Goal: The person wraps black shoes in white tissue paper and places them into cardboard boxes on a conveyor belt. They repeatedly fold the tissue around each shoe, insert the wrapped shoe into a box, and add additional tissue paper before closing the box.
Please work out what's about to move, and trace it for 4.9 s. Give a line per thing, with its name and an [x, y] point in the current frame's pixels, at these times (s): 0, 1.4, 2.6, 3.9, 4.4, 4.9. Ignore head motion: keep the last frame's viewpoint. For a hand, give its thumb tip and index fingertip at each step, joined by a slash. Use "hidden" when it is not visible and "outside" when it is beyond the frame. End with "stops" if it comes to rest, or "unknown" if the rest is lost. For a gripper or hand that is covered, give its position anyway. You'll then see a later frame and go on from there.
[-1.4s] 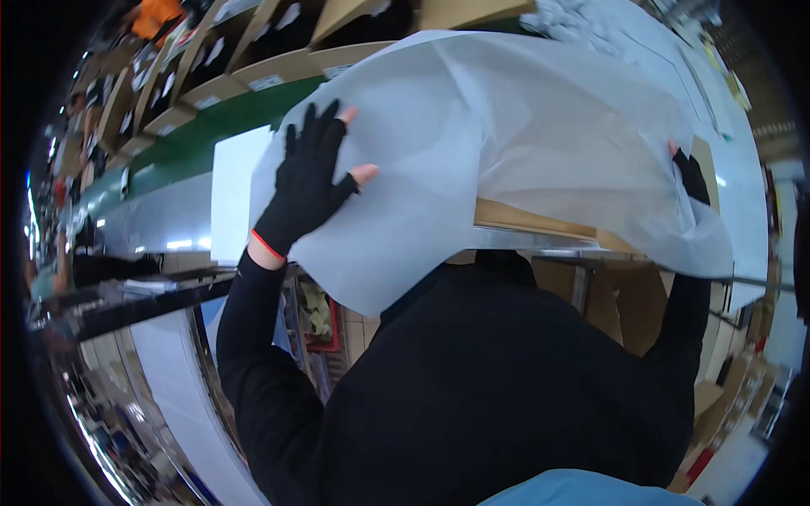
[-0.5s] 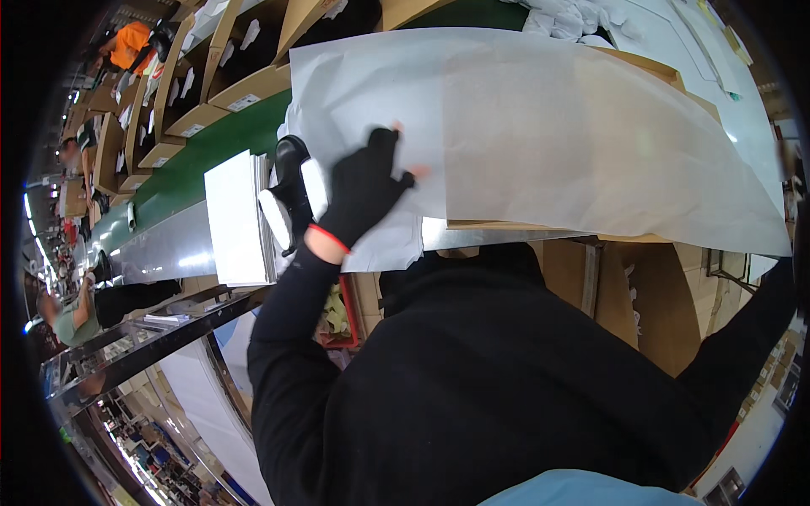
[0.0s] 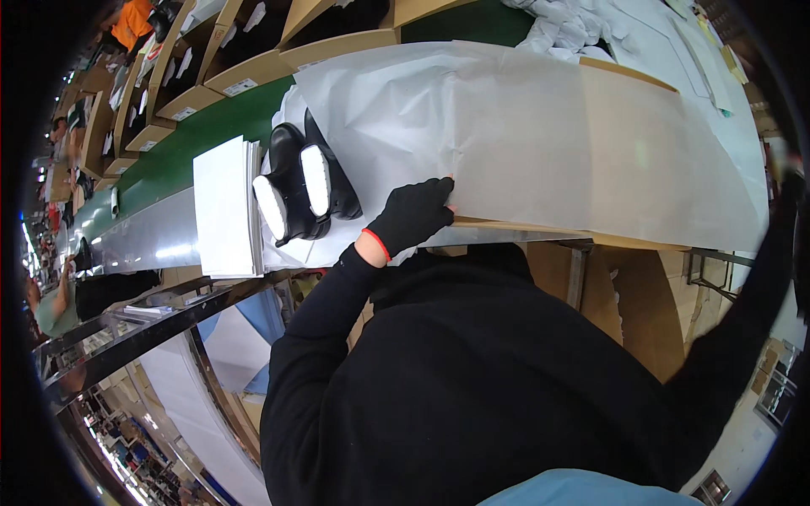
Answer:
translucent white tissue sheet: [525, 142] [556, 193] [559, 164] [600, 200] [587, 190] [590, 192]
black ankle boot: [283, 187] [283, 187] [226, 221] [543, 148] [491, 135] [520, 124]
left hand: [448, 213]/[448, 183] [480, 256]/[466, 216] [183, 240]/[194, 233] [490, 241]/[487, 205] [408, 174]/[394, 155] [506, 263]/[504, 177]

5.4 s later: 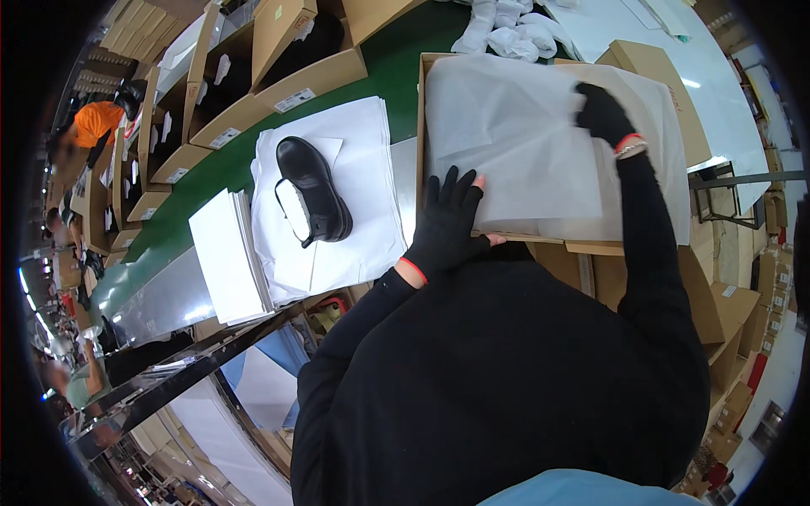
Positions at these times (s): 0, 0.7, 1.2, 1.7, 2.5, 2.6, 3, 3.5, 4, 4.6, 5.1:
translucent white tissue sheet: [551, 149] [537, 152] [522, 150] [523, 147] [573, 146] [569, 144] [574, 151] [567, 160] [583, 169] [496, 129] [488, 159]
black ankle boot: [313, 190] [313, 190] [313, 190] [313, 190] [313, 190] [313, 190] [304, 200] [490, 156] [520, 178] hidden hidden
white paper divider sheet: [225, 257] [225, 257] [231, 258] [196, 250] [504, 145] [505, 147] [515, 149] [515, 149] [515, 149] hidden hidden
left hand: [499, 237]/[481, 174] [277, 220]/[266, 210] [227, 286]/[207, 294] [188, 280]/[188, 289] [470, 169]/[456, 128] [481, 175]/[464, 131] [310, 205]/[287, 182] [488, 153]/[460, 106] [519, 181]/[507, 141] [433, 189]/[406, 137] [453, 235]/[440, 208]
right hand: [572, 122]/[567, 88] [529, 191]/[507, 108] [514, 198]/[497, 133] [537, 185]/[532, 123] [570, 190]/[586, 134] [567, 186]/[583, 131] [602, 178]/[620, 144] [609, 173]/[618, 178] [648, 180]/[640, 168] [453, 213]/[443, 123] [453, 143]/[456, 89]

